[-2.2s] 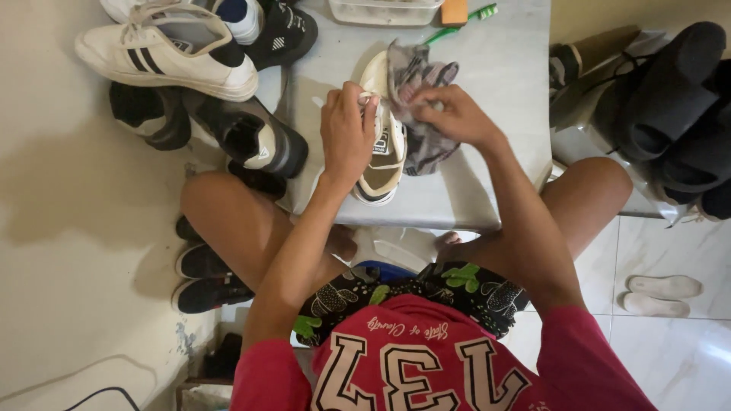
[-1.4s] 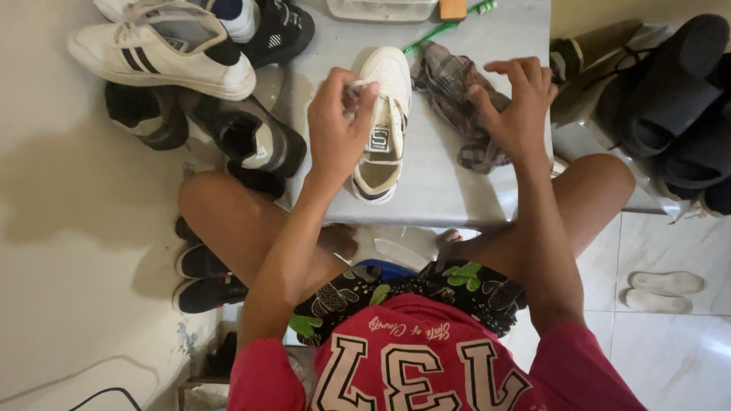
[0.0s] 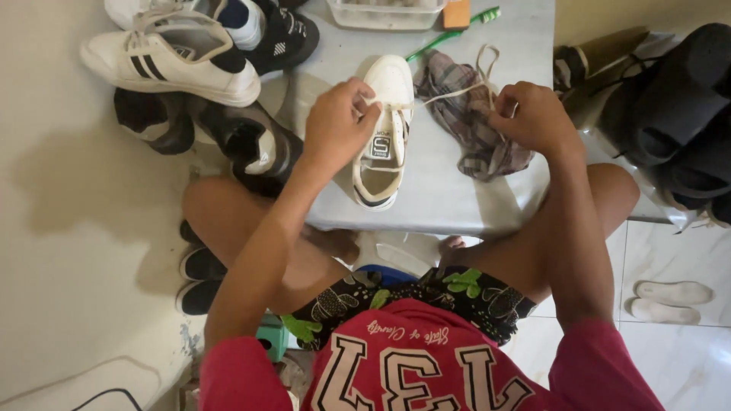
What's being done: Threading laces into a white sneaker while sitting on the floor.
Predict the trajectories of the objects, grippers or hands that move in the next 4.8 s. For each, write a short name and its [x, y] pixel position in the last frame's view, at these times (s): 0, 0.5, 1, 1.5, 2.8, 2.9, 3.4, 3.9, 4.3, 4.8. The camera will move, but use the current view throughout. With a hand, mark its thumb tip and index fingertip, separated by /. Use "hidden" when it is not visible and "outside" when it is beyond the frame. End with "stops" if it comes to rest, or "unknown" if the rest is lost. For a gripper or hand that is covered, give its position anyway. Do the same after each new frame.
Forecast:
white sneaker with black stripes: [384, 130] [383, 128] [385, 128] [382, 131] [391, 125] [390, 124] [394, 115] stops
white shoelace: [440, 97] [413, 102] [377, 102] [375, 100] [374, 98] [373, 98] [467, 83] stops
left hand: [375, 107]/[369, 98] [368, 112]/[365, 105] [364, 109]/[368, 99] [361, 109]/[371, 96] [372, 107]/[372, 95] [370, 107]/[371, 94] [367, 93]/[370, 89] [375, 100]/[385, 81] [375, 100]/[384, 86] [375, 101]/[381, 86]
right hand: [494, 117]/[502, 112] [456, 90]/[438, 63] [390, 110]/[390, 102] [389, 112]/[391, 102] [387, 95]/[395, 99] [387, 99]/[390, 96] [394, 103]/[396, 96] [393, 99]/[401, 100] [391, 98]/[391, 99] [388, 106]/[398, 98]

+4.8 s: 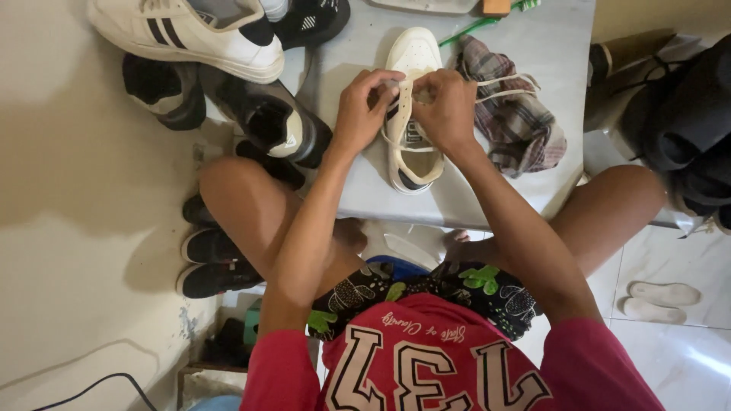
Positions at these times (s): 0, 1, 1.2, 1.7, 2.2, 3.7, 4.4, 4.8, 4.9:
white shoelace: [493, 87] [380, 63] [365, 68] [309, 90] [348, 132] [387, 85] [383, 100] stops
plaid cloth: [511, 111] [511, 111] [511, 111] [511, 111] [511, 111] [511, 111] [483, 105] [468, 100] [465, 101]
left hand: [395, 94]/[403, 77] outside outside outside/[17, 51] [320, 50]/[310, 50] [360, 78]/[367, 84] [405, 104]/[379, 92] stops
right hand: [408, 100]/[419, 91] [405, 112]/[428, 71] [407, 111]/[428, 74] [403, 110]/[424, 76] [406, 109]/[427, 82] [428, 111]/[428, 98] [432, 85]/[428, 75] [433, 107]/[427, 100] [433, 99]/[430, 92]

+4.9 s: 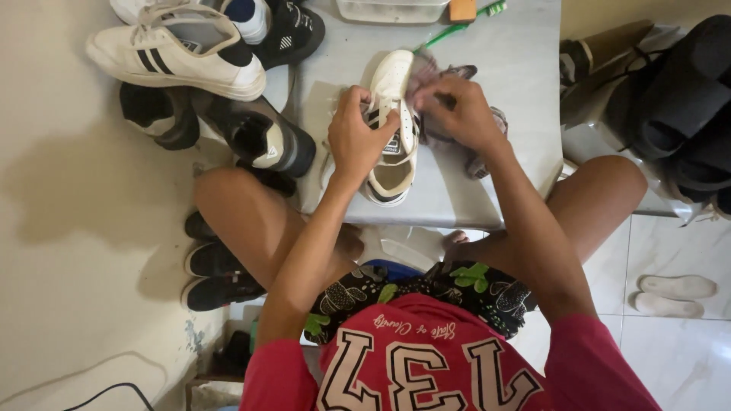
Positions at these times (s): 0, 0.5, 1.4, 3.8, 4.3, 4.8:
white shoelace: [369, 112] [369, 112] [369, 112] hidden hidden [420, 97]
plaid cloth: [448, 105] [452, 104] [464, 123] stops
right hand: [419, 105]/[416, 99] [414, 108]/[421, 101] [462, 84]/[471, 64] unknown

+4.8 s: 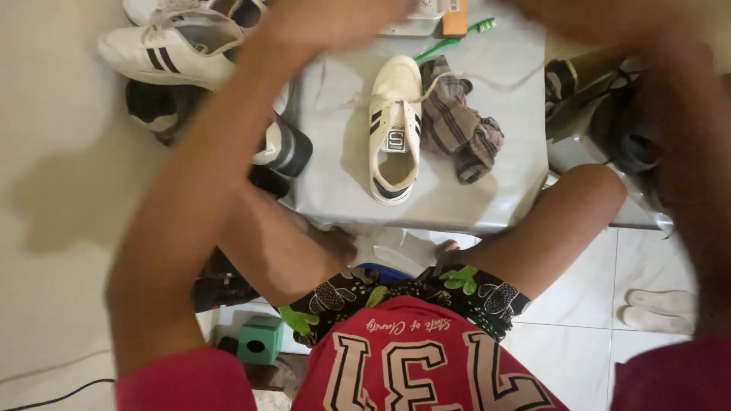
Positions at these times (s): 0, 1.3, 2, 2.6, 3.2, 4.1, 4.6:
white shoelace: [420, 97] [414, 93] [403, 89] [413, 94] [423, 106] [420, 90] [401, 96]
plaid cloth: [459, 122] [459, 122] [433, 90] [430, 88] [438, 101] [478, 104] [478, 104]
left hand: outside/[381, 25] [368, 84]/[364, 93] [392, 113]/[379, 87] [395, 111]/[382, 89] [400, 104]/[383, 89] [404, 126]/[385, 104] [382, 110]/[384, 99]
right hand: [455, 53]/[455, 43] [403, 125]/[418, 134] [412, 94]/[408, 91] [413, 106]/[416, 109] [426, 112]/[430, 115] [428, 91]/[425, 87] [410, 100]/[413, 98]

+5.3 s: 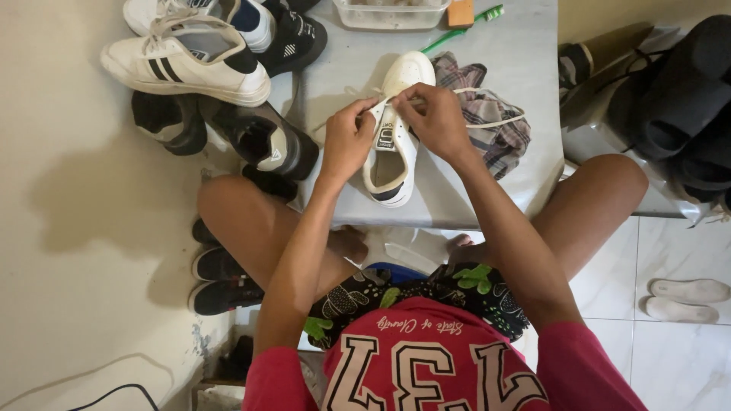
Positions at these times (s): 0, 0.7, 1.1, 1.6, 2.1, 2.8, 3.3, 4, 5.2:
white shoelace: [389, 100] [385, 108] [390, 103] [399, 105] [360, 106] [394, 101] [396, 105] [364, 103] [388, 102]
left hand: [367, 114]/[378, 101] [383, 122]/[385, 102] [385, 114]/[382, 103] [382, 104]/[380, 107] [234, 74]/[231, 56] [374, 112]/[375, 107] [383, 115]/[377, 114] [334, 96]/[334, 103] [375, 117]/[373, 105]
right hand: [399, 105]/[398, 104] [397, 114]/[396, 112] [401, 105]/[398, 109] [399, 147]/[417, 98] [418, 141]/[435, 92] [413, 138]/[424, 103] [411, 101]/[422, 104] [427, 112]/[412, 101] [415, 100]/[418, 99]

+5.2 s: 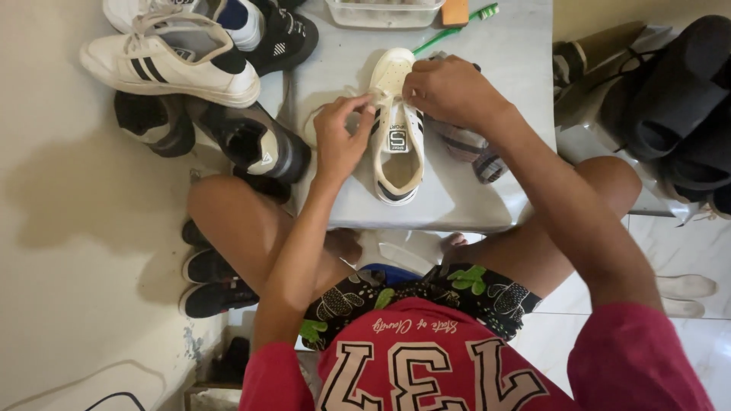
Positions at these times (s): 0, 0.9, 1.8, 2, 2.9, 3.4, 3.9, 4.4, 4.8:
left hand: [373, 112]/[371, 100] [375, 106]/[368, 105] [385, 101]/[379, 100] [381, 98]/[378, 98] [381, 108]/[382, 111] [383, 98]/[387, 107] [382, 107]/[376, 105] [374, 106]/[384, 112] [380, 112]/[375, 114]
right hand: [414, 95]/[417, 94] [411, 92]/[408, 87] [403, 90]/[404, 92] [403, 92]/[408, 94] [400, 105]/[403, 105] [402, 101]/[401, 108] [403, 103]/[401, 106] [421, 105]/[405, 93] [415, 127]/[410, 107]

